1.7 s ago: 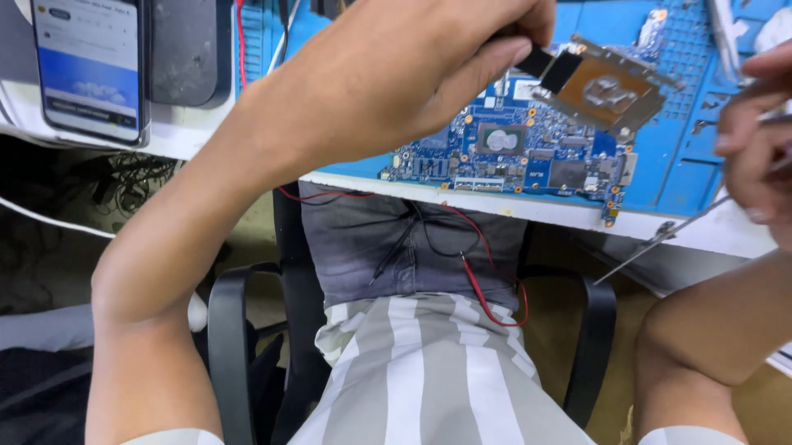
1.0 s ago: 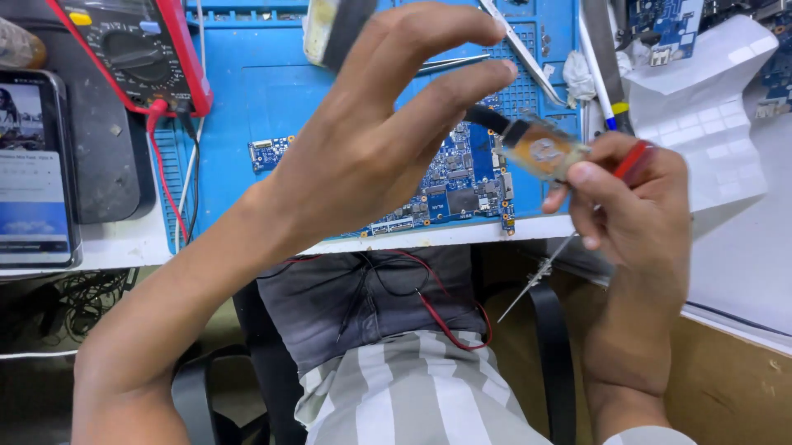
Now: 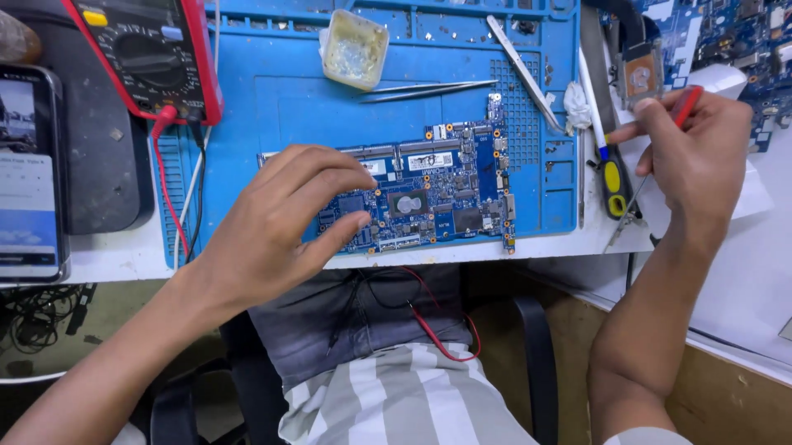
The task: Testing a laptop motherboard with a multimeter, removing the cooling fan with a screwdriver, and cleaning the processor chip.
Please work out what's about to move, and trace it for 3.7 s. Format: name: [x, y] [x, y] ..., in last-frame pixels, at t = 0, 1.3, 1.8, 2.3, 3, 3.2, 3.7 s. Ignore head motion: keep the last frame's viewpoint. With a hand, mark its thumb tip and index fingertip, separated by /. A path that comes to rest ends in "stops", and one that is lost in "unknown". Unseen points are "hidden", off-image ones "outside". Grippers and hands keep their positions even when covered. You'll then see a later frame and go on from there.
copper heatsink with black heat pipe: [640, 72] [607, 86] stops
red-handled screwdriver: [651, 171] hidden hidden [690, 271] [590, 67] [583, 70] [579, 108]
left hand: [370, 218]/[370, 184] [369, 238]/[370, 201] [381, 272]/[380, 180] [382, 276]/[386, 169] [378, 265]/[383, 167] [381, 260]/[381, 170] [381, 259]/[378, 169]

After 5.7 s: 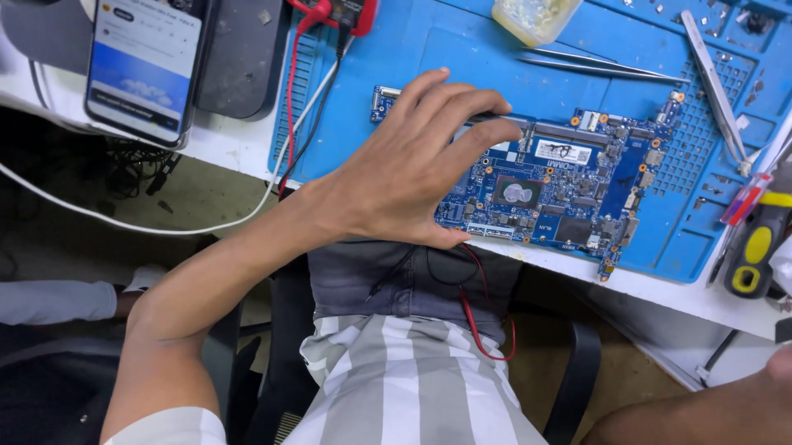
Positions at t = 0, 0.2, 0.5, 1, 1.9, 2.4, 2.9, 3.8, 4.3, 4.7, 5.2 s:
blue laptop motherboard: [522, 173] [516, 175] [520, 181] [510, 169] [418, 195] [408, 218] [405, 230] [413, 218] [459, 221] [516, 260] [531, 208]
crumpled white tissue: hidden [765, 330] [595, 297] [581, 285] [504, 313] [504, 341] [501, 350] [533, 319] [546, 306] [646, 336] [735, 315]
left hand: [471, 245]/[514, 136] [464, 251]/[494, 144] [462, 253]/[481, 149] [469, 247]/[439, 132] [375, 263]/[308, 244] [370, 280]/[309, 259] [428, 297]/[313, 268] [374, 282]/[380, 253] [398, 284]/[432, 263] [473, 298]/[513, 327] [464, 227]/[445, 287]

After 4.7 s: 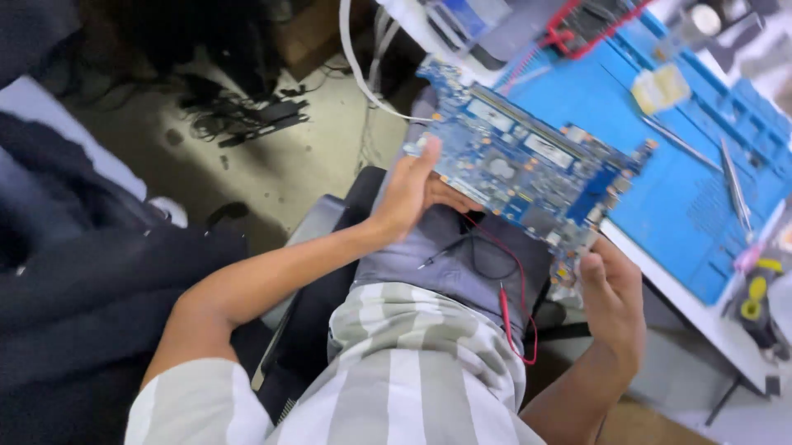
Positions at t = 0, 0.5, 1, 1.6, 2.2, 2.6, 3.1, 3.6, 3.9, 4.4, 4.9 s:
blue laptop motherboard: [514, 158] [542, 80] [637, 48] [632, 40] [610, 41] [607, 41] [602, 47] [612, 37] [612, 41] [613, 36] [618, 38]
crumpled white tissue: [566, 293] [657, 330] [652, 147] [608, 63] [581, 85] [575, 65] [585, 81] [595, 77] [597, 66] [583, 43] [598, 55]
left hand: [438, 142]/[462, 205] [462, 53]/[415, 104] [530, 60]/[538, 133] [492, 74]/[502, 70] [518, 47]/[520, 45] [522, 47]/[510, 41] [514, 58]/[512, 46] [522, 50]/[518, 36] [518, 56]/[521, 41] [523, 53]/[529, 47] [518, 57]/[526, 49]
right hand: [591, 258]/[569, 275] [668, 321]/[699, 324] [649, 202]/[683, 169] [617, 81]/[612, 59] [576, 97]/[601, 81] [577, 65]/[587, 64] [581, 93]/[599, 77] [588, 91]/[613, 73] [589, 72]/[616, 68] [584, 47]/[592, 41] [597, 53]/[616, 51]

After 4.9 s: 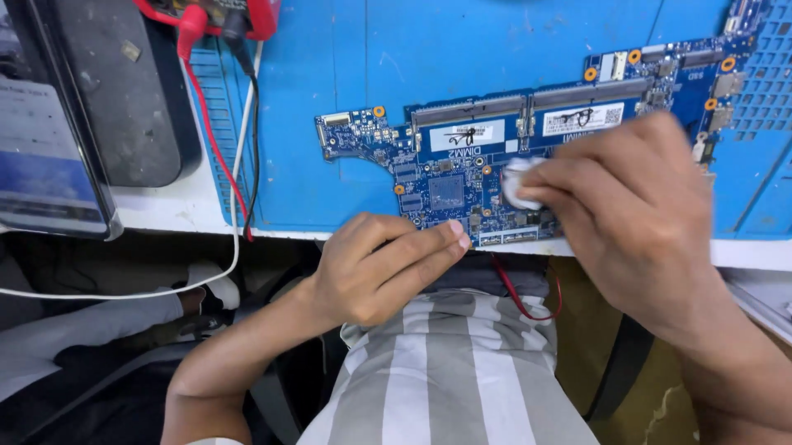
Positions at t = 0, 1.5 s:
blue laptop motherboard: [520, 153] [535, 164]
crumpled white tissue: [521, 183] [723, 362]
left hand: [456, 244]/[460, 239] [444, 265]/[453, 271]
right hand: [517, 181]/[535, 171] [754, 372]/[725, 340]

